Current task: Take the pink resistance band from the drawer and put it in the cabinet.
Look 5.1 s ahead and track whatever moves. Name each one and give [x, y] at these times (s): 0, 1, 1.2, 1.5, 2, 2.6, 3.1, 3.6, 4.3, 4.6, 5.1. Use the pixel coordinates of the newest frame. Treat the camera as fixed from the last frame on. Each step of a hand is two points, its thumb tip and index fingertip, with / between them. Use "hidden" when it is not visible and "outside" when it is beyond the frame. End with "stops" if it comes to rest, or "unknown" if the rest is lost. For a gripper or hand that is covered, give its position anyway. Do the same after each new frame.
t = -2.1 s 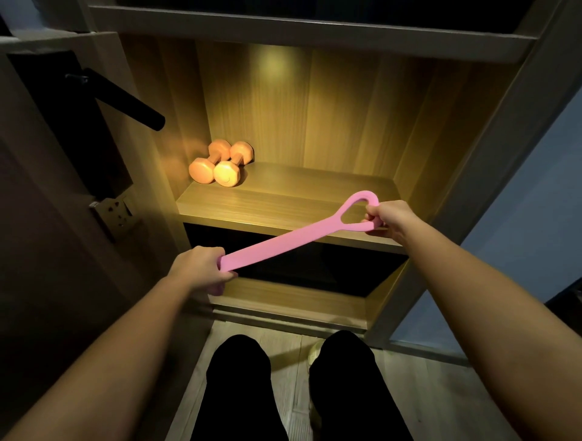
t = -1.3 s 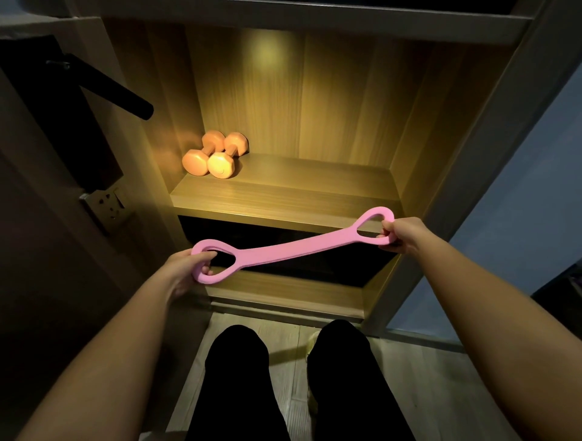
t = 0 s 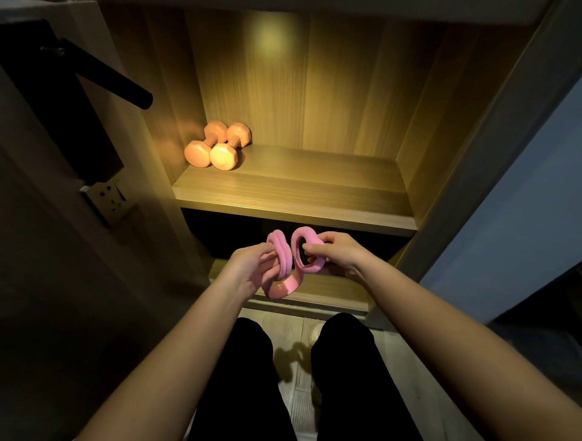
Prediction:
pink flat stretch band with heart-shaped handles: [291, 264] [288, 268] [283, 273] [282, 266] [287, 265] [275, 221] [266, 160] [257, 152] stops
left hand: [277, 249]/[281, 249] [289, 258]/[269, 235] [288, 250]/[282, 245] [285, 241]/[277, 237] [270, 232]/[265, 223] [279, 199]/[269, 182] [267, 176]/[256, 164] [256, 159]/[250, 168] [245, 167]/[236, 162] [247, 166]/[237, 152] [246, 163]/[247, 154]
right hand: [302, 248]/[307, 245] [299, 266]/[288, 250] [298, 258]/[289, 242] [295, 252]/[293, 236] [292, 244]/[290, 226] [284, 192]/[284, 182] [280, 137]/[280, 138] [269, 142]/[273, 145] [263, 142]/[273, 148] [267, 142]/[274, 149] [271, 142]/[272, 150]

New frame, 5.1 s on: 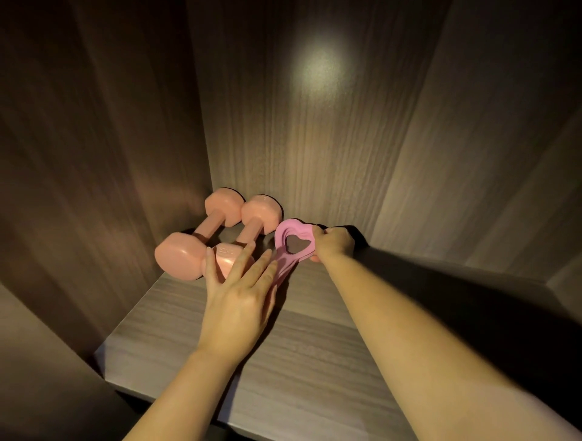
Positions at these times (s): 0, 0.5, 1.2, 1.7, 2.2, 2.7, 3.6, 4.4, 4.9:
left hand: [269, 284]/[273, 263] [268, 286]/[269, 268] [279, 322]/[269, 265] unknown
right hand: [314, 229]/[314, 240] [309, 230]/[313, 238] [352, 286]/[359, 252] unknown

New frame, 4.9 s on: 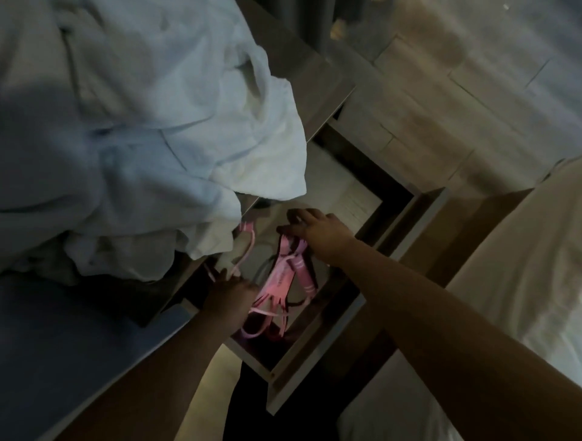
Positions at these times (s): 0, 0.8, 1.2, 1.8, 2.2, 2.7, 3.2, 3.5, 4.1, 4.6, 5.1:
folded pink resistance band with label sleeve: [280, 280] [316, 257] [323, 265] [457, 325] [374, 339] [326, 295] [291, 266] [287, 258] [296, 256] [284, 248] [267, 236]
pink figure-eight tube band with foam handles: [266, 289] [265, 293] [253, 332] outside outside outside [130, 386] [204, 257] [239, 229] [193, 223] [182, 222]
wooden nightstand drawer: [314, 259] [314, 259] [314, 259] [314, 259] [303, 245] [289, 232] [276, 211] [279, 209] [296, 193] [278, 201] [260, 207]
crumpled white towel: [145, 136] [145, 136] [145, 136] [145, 136] [145, 136] [145, 136] [145, 136] [69, 117] [85, 89] [70, 64] [46, 67]
left hand: [243, 298]/[249, 292] [263, 327]/[272, 303] [272, 360]/[259, 357] outside outside outside [177, 367]/[165, 348] [200, 233]/[197, 188] [248, 178]/[287, 154] [190, 203]/[208, 169] [183, 161]/[195, 161]
right hand: [304, 249]/[281, 223] [319, 256]/[295, 234] [333, 277]/[333, 250] [447, 348]/[431, 335] [385, 317]/[349, 346] [337, 280]/[300, 298] [298, 252]/[269, 274] [294, 249]/[265, 266] [304, 249]/[276, 257] [290, 240]/[263, 250] [272, 224]/[245, 235]

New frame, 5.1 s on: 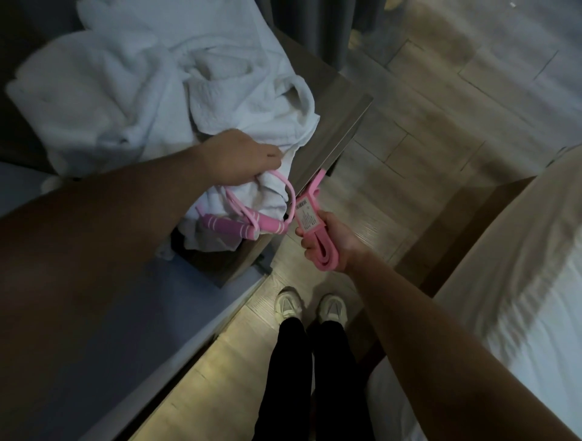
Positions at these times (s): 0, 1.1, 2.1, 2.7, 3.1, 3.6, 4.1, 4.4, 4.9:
folded pink resistance band with label sleeve: [311, 221] [370, 358] outside outside outside outside outside outside outside
pink figure-eight tube band with foam handles: [250, 211] [287, 413] outside outside outside outside outside outside outside
crumpled white towel: [173, 109] [192, 188] [192, 188] hidden hidden hidden hidden hidden hidden
left hand: [253, 166]/[261, 166] [264, 378]/[265, 376] outside outside outside outside outside outside outside
right hand: [316, 211]/[294, 220] [365, 337]/[351, 298] outside outside outside outside outside outside outside

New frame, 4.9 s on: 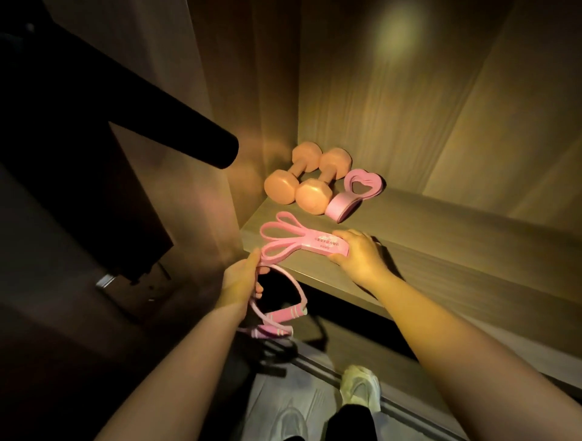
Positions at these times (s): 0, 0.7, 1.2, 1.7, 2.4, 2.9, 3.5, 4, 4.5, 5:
folded pink resistance band with label sleeve: [311, 240] [291, 232] [296, 235] [299, 240] stops
pink figure-eight tube band with foam handles: [275, 304] [268, 298] [270, 318] [351, 411] [322, 399] [413, 382] outside [394, 418] [393, 408] outside
left hand: [259, 249]/[267, 266] [260, 251]/[263, 265] [270, 273]/[275, 283] [376, 367]/[370, 362] [268, 415]/[279, 398] [250, 366]/[254, 386] outside/[258, 423] [242, 386]/[247, 401] [242, 361]/[241, 376] [357, 401]/[354, 388]
right hand: [328, 256]/[331, 233] [303, 243]/[304, 226] [328, 275]/[323, 251] [419, 354]/[384, 380] [509, 436]/[490, 419] [571, 419]/[572, 411] [535, 408]/[534, 414] [558, 396]/[574, 424] [554, 396]/[558, 399] [402, 413]/[404, 414]

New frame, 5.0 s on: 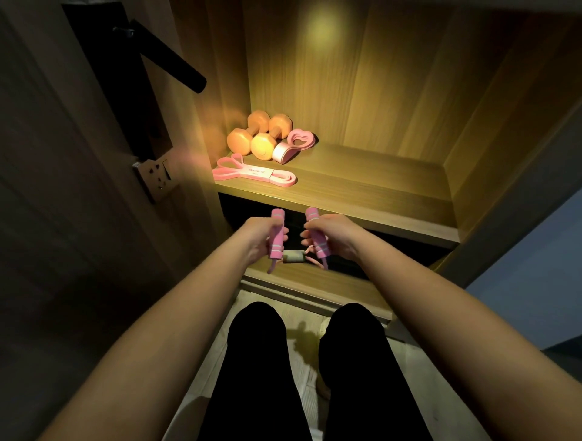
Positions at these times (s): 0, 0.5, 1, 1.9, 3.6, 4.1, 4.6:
pink figure-eight tube band with foam handles: [295, 250] [295, 244] [295, 238] [294, 169] [250, 152] [247, 152] [261, 131]
left hand: [282, 225]/[282, 225] [287, 232]/[290, 227] [280, 225]/[280, 222] [268, 182]/[268, 177] [221, 143]/[223, 140] [218, 152]/[214, 136] [268, 139]/[257, 129]
right hand: [305, 228]/[306, 229] [292, 237]/[295, 232] [296, 232]/[301, 223] [323, 167]/[321, 171] [272, 172]/[262, 154] [276, 177]/[262, 156] [322, 166]/[315, 138]

